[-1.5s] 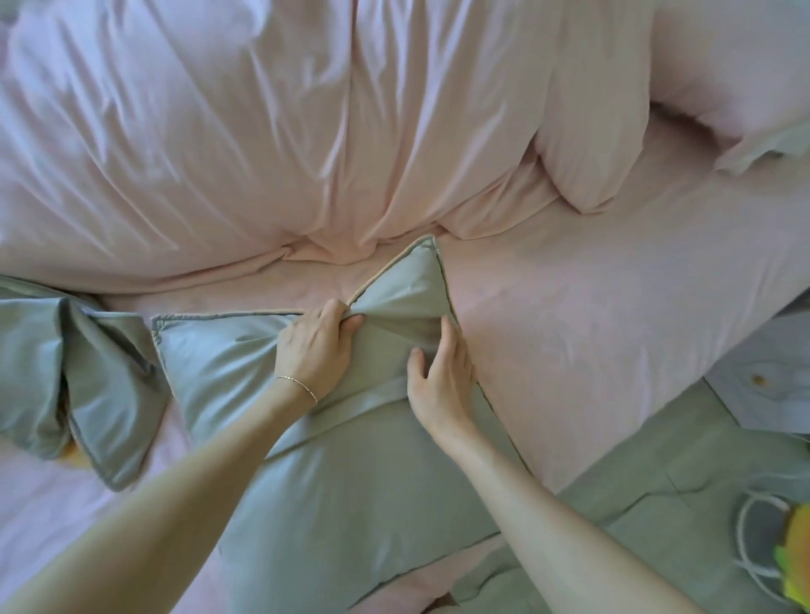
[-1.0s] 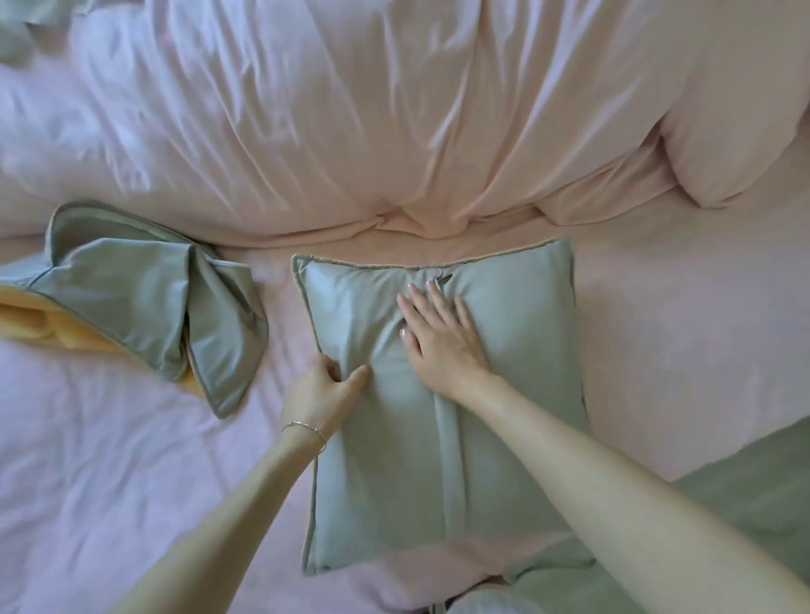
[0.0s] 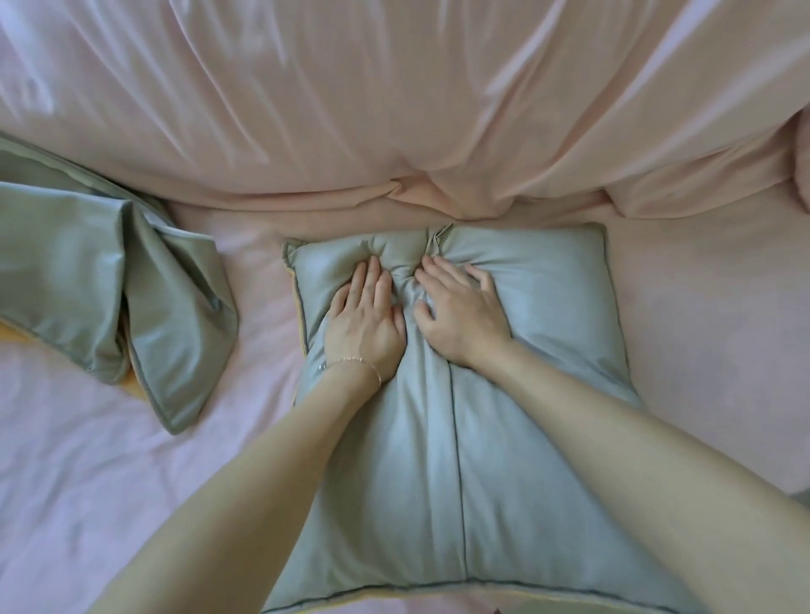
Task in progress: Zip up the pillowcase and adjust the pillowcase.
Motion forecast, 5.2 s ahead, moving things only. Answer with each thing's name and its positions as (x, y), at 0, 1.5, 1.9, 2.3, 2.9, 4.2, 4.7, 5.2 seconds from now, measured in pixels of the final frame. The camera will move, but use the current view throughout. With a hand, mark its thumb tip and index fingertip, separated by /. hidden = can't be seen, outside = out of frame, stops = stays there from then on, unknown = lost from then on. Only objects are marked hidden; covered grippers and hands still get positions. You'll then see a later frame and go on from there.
yellow and grey-green cushion: (452, 399) (474, 447) (478, 441) (463, 407) (470, 408) (454, 443) (468, 445) (458, 407)
left hand: (392, 299)/(382, 270) (397, 367)/(409, 336) (448, 396)/(430, 343) (431, 347)/(418, 304) (435, 303)/(413, 264) (399, 418)/(400, 356) (437, 531)/(420, 492) (442, 409)/(430, 360)
right hand: (415, 293)/(413, 261) (449, 309)/(438, 264) (512, 372)/(524, 324) (472, 326)/(489, 286) (473, 289)/(478, 252) (449, 413)/(432, 352) (473, 532)/(472, 460) (467, 391)/(464, 341)

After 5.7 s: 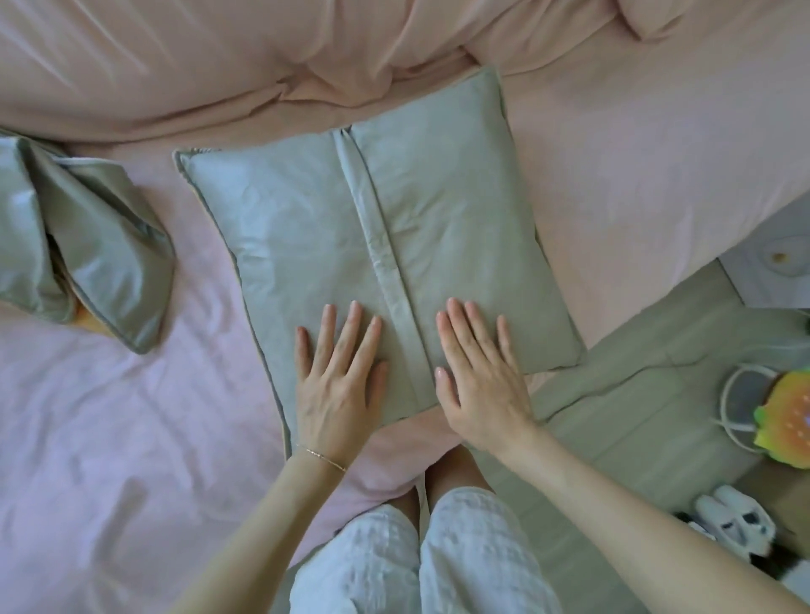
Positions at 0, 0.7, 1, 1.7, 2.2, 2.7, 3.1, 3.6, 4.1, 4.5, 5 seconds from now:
yellow and grey-green cushion: (382, 260) (383, 234) (388, 259) (395, 257) (398, 267) (394, 283) (395, 253) (400, 272) (409, 303) (408, 259) (402, 267)
left hand: (378, 354)/(374, 315) (382, 275)/(384, 267) (379, 357)/(393, 324) (389, 376)/(381, 333) (381, 357)/(373, 334) (391, 301)/(369, 260) (383, 230)/(369, 205) (384, 173)/(373, 155) (427, 270)/(422, 252) (408, 164)/(411, 150) (399, 177)/(396, 182)
right hand: (440, 364)/(445, 306) (412, 277)/(400, 238) (455, 343)/(439, 291) (464, 371)/(448, 312) (477, 322)/(462, 298) (432, 281)/(431, 243) (419, 223)/(422, 195) (466, 201)/(464, 170) (467, 255)/(453, 225) (435, 170)/(432, 149) (490, 206)/(505, 175)

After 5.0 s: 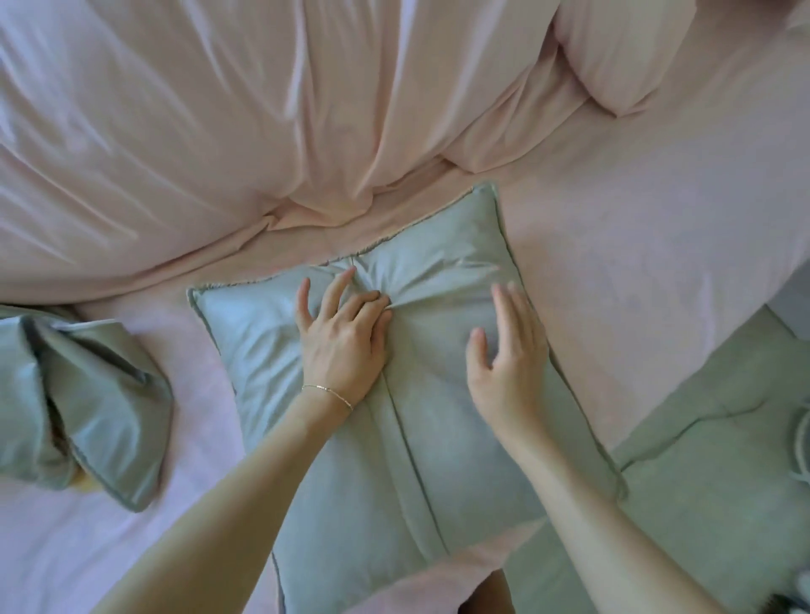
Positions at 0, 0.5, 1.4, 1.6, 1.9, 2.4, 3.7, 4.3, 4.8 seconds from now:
yellow and grey-green cushion: (395, 399) (404, 448) (420, 477) (424, 426) (422, 410) (428, 470) (424, 468) (360, 335) (396, 485)
left hand: (382, 304)/(381, 304) (289, 397)/(285, 487) (405, 404)/(388, 382) (383, 319)/(377, 296) (379, 296)/(370, 274) (428, 410)/(437, 369) (355, 297)/(343, 306) (156, 69)/(140, 149) (350, 538)/(334, 463)
right hand: (481, 325)/(493, 287) (426, 315)/(409, 242) (431, 378)/(431, 342) (408, 307)/(410, 282) (409, 284)/(408, 261) (505, 407)/(508, 355) (430, 280)/(427, 289) outside/(484, 52) (527, 487)/(499, 437)

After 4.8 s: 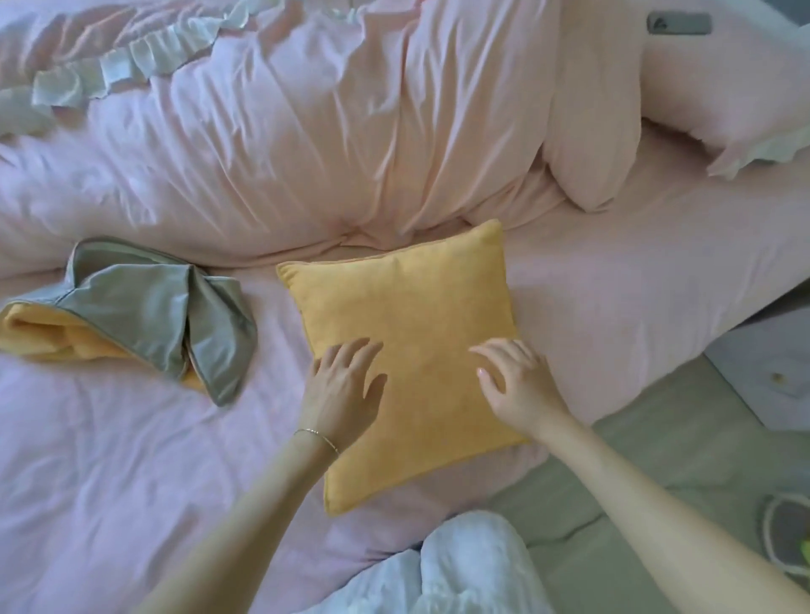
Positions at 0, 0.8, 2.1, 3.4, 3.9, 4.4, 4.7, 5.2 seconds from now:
yellow and grey-green cushion: (411, 354) (413, 348) (416, 354) (394, 360) (390, 373) (393, 371) (392, 370) (395, 378)
left hand: (386, 369)/(380, 343) (393, 326)/(383, 303) (367, 316)/(354, 303) (318, 401)/(315, 425) (352, 358)/(345, 344) (354, 349)/(343, 330) (340, 322)/(336, 320) (342, 329)/(325, 322)
right hand: (478, 363)/(468, 349) (412, 321)/(404, 295) (432, 297)/(423, 282) (404, 343)/(407, 317) (378, 339)/(371, 318) (359, 338)/(355, 319) (352, 305)/(344, 299) (413, 348)/(411, 320)

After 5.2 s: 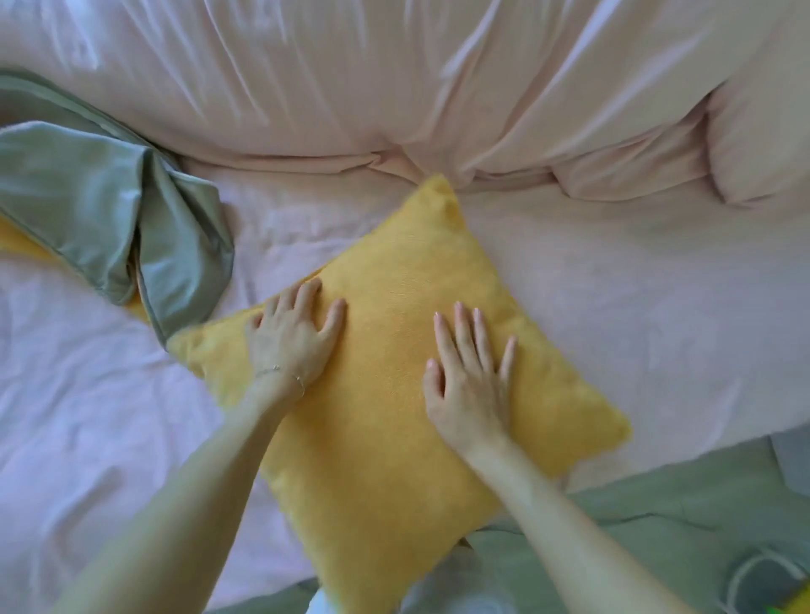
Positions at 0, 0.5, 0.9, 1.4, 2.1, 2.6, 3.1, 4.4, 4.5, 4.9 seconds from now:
yellow and grey-green cushion: (395, 390) (398, 416) (403, 410) (402, 373) (406, 418) (410, 383) (396, 429) (437, 419) (436, 413) (432, 431)
left hand: (339, 300)/(318, 280) (330, 409)/(329, 371) (370, 385)/(363, 363) (358, 271)/(359, 254) (374, 379)/(359, 341) (367, 275)/(356, 252) (324, 366)/(301, 335) (388, 322)/(382, 297) (386, 307)/(380, 283) (393, 355)/(377, 334)
right hand: (430, 359)/(437, 312) (404, 359)/(399, 316) (391, 389)/(390, 347) (377, 276)/(374, 251) (455, 374)/(451, 348) (432, 275)/(432, 252) (448, 390)/(459, 345) (398, 330)/(398, 299) (397, 309)/(400, 282) (483, 361)/(486, 317)

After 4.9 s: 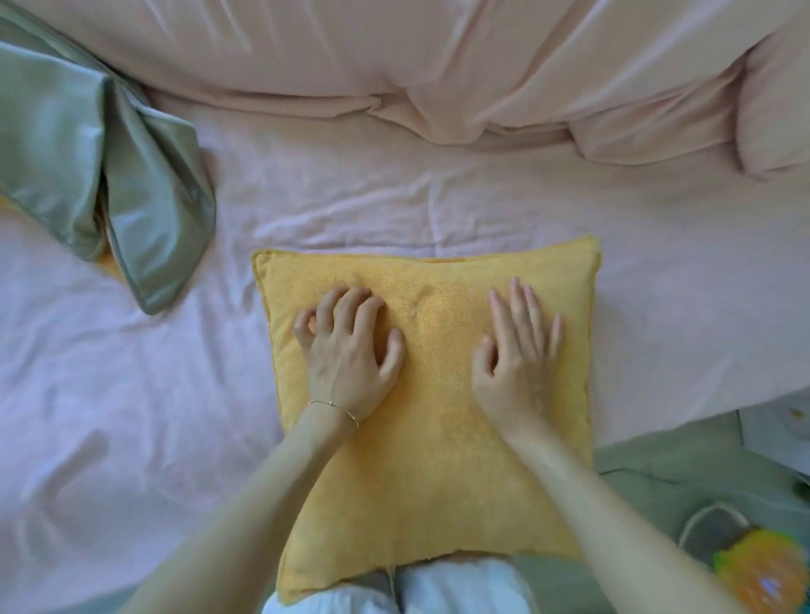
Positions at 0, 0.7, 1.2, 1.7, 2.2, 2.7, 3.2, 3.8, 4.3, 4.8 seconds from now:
yellow and grey-green cushion: (433, 405) (444, 373) (442, 363) (435, 361) (442, 386) (447, 373) (455, 407) (459, 416) (446, 396) (444, 391)
left hand: (395, 326)/(377, 302) (343, 370)/(305, 340) (365, 329)/(356, 299) (344, 258)/(351, 234) (383, 331)/(362, 289) (404, 260)/(387, 234) (410, 300)/(401, 262) (360, 296)/(334, 249) (313, 323)/(279, 299) (233, 318)/(229, 319)
right hand: (489, 335)/(494, 289) (370, 309)/(351, 270) (387, 343)/(393, 316) (380, 250)/(368, 229) (476, 328)/(477, 279) (446, 263)/(445, 232) (471, 295)/(461, 254) (548, 291)/(579, 254) (465, 247)/(483, 200) (510, 222)/(531, 196)

